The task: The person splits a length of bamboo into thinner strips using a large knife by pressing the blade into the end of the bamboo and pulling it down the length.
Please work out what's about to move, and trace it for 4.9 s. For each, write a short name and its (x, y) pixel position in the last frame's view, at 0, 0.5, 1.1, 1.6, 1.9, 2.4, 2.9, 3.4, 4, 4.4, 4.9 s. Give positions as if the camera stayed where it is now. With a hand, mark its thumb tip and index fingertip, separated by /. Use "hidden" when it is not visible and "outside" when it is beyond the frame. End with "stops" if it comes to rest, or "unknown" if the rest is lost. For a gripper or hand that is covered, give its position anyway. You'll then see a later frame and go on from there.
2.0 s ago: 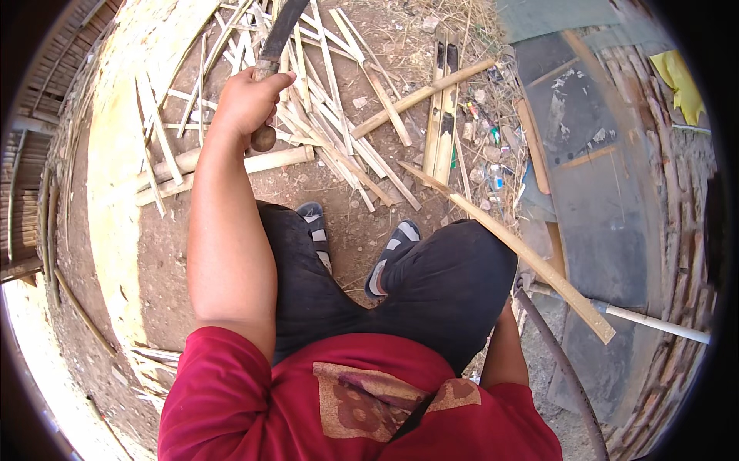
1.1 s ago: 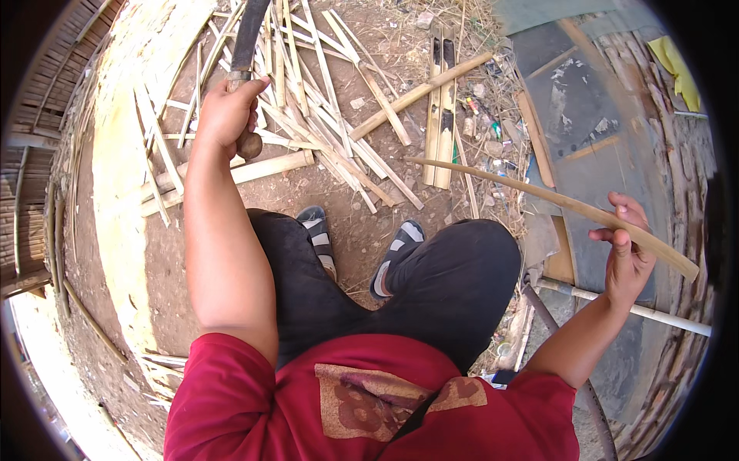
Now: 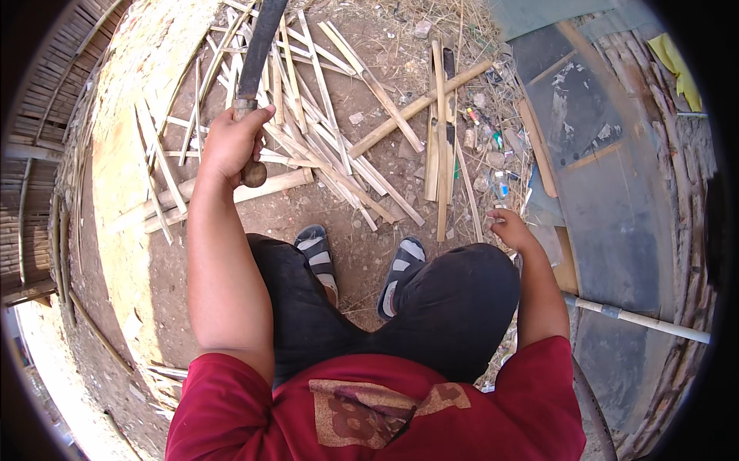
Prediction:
large knife with wooden handle: (251, 81) (294, 75) (335, 104) (359, 121) (359, 127) (382, 121) (504, 128) (541, 108) (445, 121) (421, 120) (352, 133)
wide bamboo strip with node: (375, 85) (384, 79) (375, 77) (360, 146) (343, 148) (373, 153) (330, 59) (313, 83) (304, 99) (294, 94) (263, 95)
left hand: (272, 108)/(261, 122) (314, 106)/(301, 116) (352, 109)/(358, 129) (371, 131)/(363, 158) (339, 141)/(335, 145) (368, 169)/(360, 120) (348, 57)/(327, 24) (309, 28)/(293, 2) (206, 34)/(257, 14) (162, 63)/(251, 29) (126, 98)/(211, 52)
right hand: (489, 226)/(489, 212) (420, 158)/(421, 156) (392, 138)/(385, 150) (369, 175)/(368, 188) (364, 173)/(361, 182) (399, 159)/(379, 169) (499, 194)/(483, 176) (520, 152)/(512, 140) (436, 175)/(432, 162) (421, 169)/(422, 162) (362, 175)/(372, 163)

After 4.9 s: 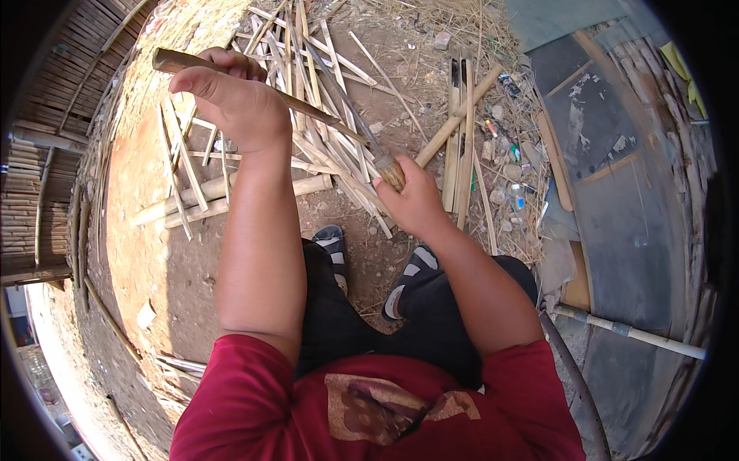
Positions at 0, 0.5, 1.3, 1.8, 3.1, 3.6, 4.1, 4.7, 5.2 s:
large knife with wooden handle: (369, 141) (371, 125) (389, 112) (364, 147) (365, 150) (349, 167) (353, 161) (366, 135) (417, 107)
wide bamboo strip with node: (285, 100) (294, 105) (274, 111) (285, 109) (265, 122) (268, 130) (267, 123) (265, 119) (299, 107)
left hand: (156, 99)/(234, 60) (169, 86)/(236, 65) (160, 104)/(221, 79) (169, 101)/(229, 83) (120, 101)/(180, 101) (109, 126)/(177, 95) (104, 137)/(172, 94) (114, 128)/(170, 94) (167, 94)/(211, 79)
right hand: (377, 181)/(389, 170) (371, 179)/(382, 163) (378, 163)/(386, 148) (364, 195)/(374, 180) (370, 192)/(377, 180) (364, 197)/(372, 187) (359, 197)/(368, 182) (377, 180)/(384, 166) (421, 155)/(425, 144)

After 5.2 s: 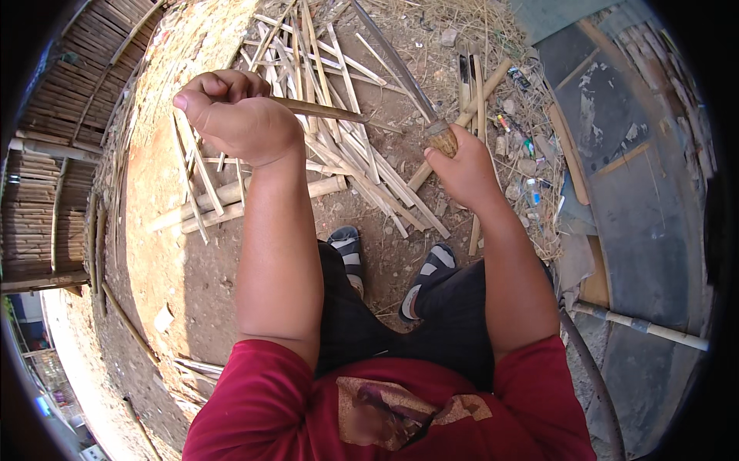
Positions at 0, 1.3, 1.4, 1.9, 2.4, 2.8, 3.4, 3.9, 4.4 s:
large knife with wooden handle: (423, 104) (409, 145) (428, 123) (405, 140) (382, 161) (382, 158) (406, 128) (407, 121) (377, 157)
wide bamboo strip with node: (303, 107) (304, 102) (304, 103) (311, 105) (325, 115) (330, 114) (318, 108) (318, 106) (343, 117)
left hand: (174, 101)/(216, 85) (179, 89)/(224, 82) (177, 91)/(227, 88) (180, 90)/(231, 88) (190, 79)/(236, 76) (225, 58)/(246, 69) (265, 45)/(240, 80) (265, 50)/(239, 86) (275, 43)/(255, 80)
right hand: (429, 152)/(433, 141) (408, 188)/(419, 179) (419, 171)/(428, 160) (398, 187)/(410, 174) (401, 196)/(412, 182) (399, 191)/(409, 181) (399, 173)/(411, 162) (400, 171)/(412, 156) (395, 192)/(405, 183)

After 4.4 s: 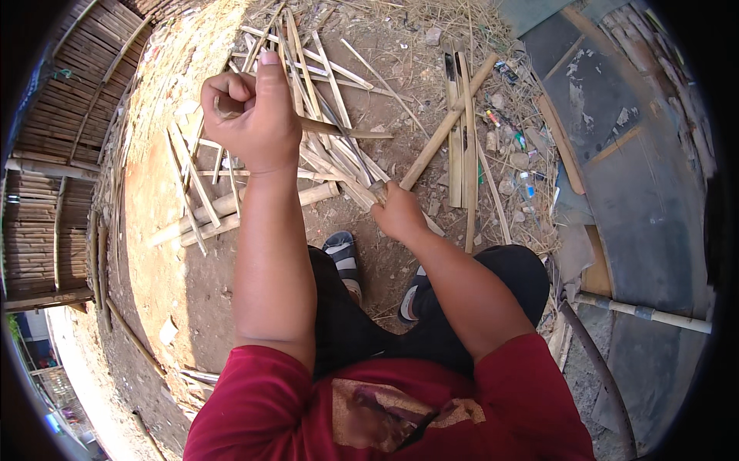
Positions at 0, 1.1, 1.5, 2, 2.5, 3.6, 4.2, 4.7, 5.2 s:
large knife with wooden handle: (361, 161) (395, 135) (371, 147) (384, 151) (391, 148) (400, 122) (372, 164) (379, 151) (389, 131)
wide bamboo strip with node: (314, 127) (285, 123) (279, 119) (280, 110) (299, 108) (284, 116) (307, 123) (302, 117) (298, 112)
left hand: (243, 62)/(227, 99) (198, 74)/(197, 110) (172, 95)/(198, 100) (138, 119)/(188, 74) (175, 91)/(211, 68) (182, 70)/(196, 83) (200, 63)/(214, 73) (219, 57)/(229, 72) (206, 67)/(224, 78)
right hand: (382, 195)/(392, 186) (380, 182)/(394, 166) (377, 196)/(389, 187) (392, 200)/(393, 198) (401, 193)/(411, 181) (401, 167)/(412, 152) (392, 183)/(403, 162) (390, 174)/(402, 158) (392, 171)/(403, 157)

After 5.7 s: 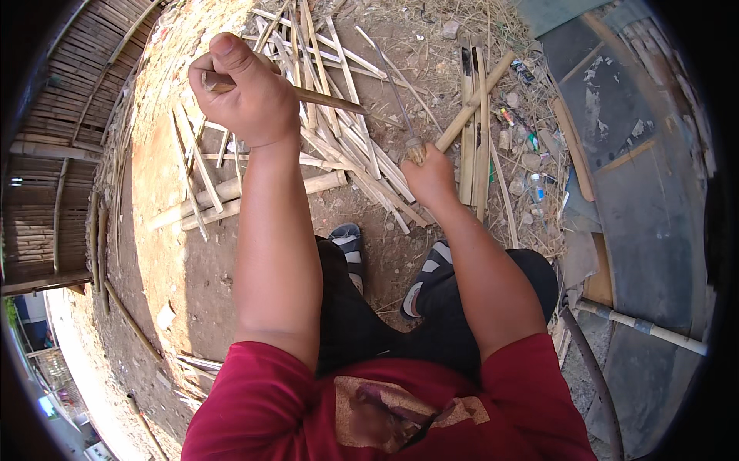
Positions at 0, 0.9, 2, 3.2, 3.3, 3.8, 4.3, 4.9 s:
large knife with wooden handle: (406, 122) (383, 139) (407, 123) (423, 124) (432, 122) (544, 106) (607, 43) (406, 5)
wide bamboo strip with node: (314, 98) (323, 99) (312, 101) (296, 103) (292, 93) (334, 81) (472, 59) (387, 50)
left hand: (224, 38)/(236, 55) (235, 38)/(249, 53) (227, 42)/(242, 58) (141, 81)/(201, 80) (94, 117)/(158, 99) (71, 162)/(92, 150) (179, 76)/(163, 87) (321, 13)/outside
right hand: (409, 164)/(420, 152) (399, 180)/(410, 166) (404, 168)/(415, 152) (404, 155)/(407, 158) (412, 147)/(415, 151) (508, 91)/(505, 97) (545, 37)/(558, 46) (395, 75)/(399, 47)

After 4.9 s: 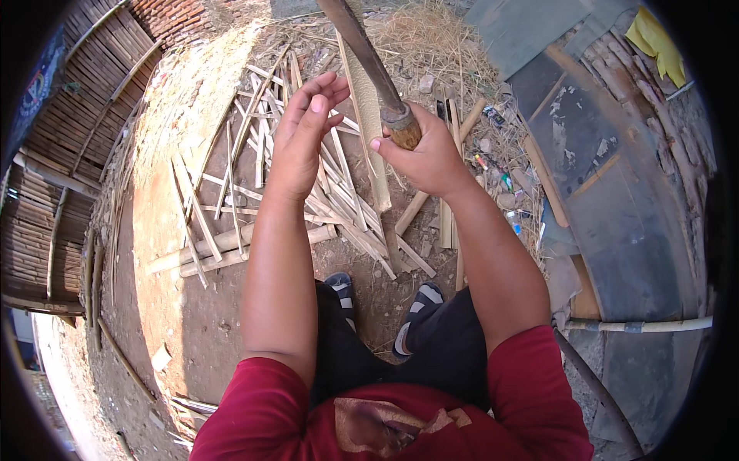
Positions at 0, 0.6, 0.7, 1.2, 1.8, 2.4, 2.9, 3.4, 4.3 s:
large knife with wooden handle: (381, 81) (376, 125) (399, 131) (490, 129) (430, 148) (381, 190) (386, 166) (393, 157) (398, 141)
wide bamboo strip with node: (367, 121) (341, 147) (335, 155) (286, 130) (302, 159) (308, 153) (326, 139) (328, 135) (254, 162)
left hand: (318, 96)/(335, 77) (320, 106)/(342, 104) (310, 106)/(326, 103) (249, 95)/(247, 82) (224, 117)/(252, 137) (230, 115)/(268, 128) (257, 81)/(286, 100) (256, 76)/(286, 98) (73, 90)/(144, 90)
right hand: (373, 142)/(377, 117) (388, 161)/(394, 133) (411, 163)/(418, 140) (466, 157)/(469, 150) (428, 188)/(438, 179) (387, 222)/(398, 212) (383, 202)/(393, 189) (386, 197)/(396, 188) (389, 202)/(387, 172)

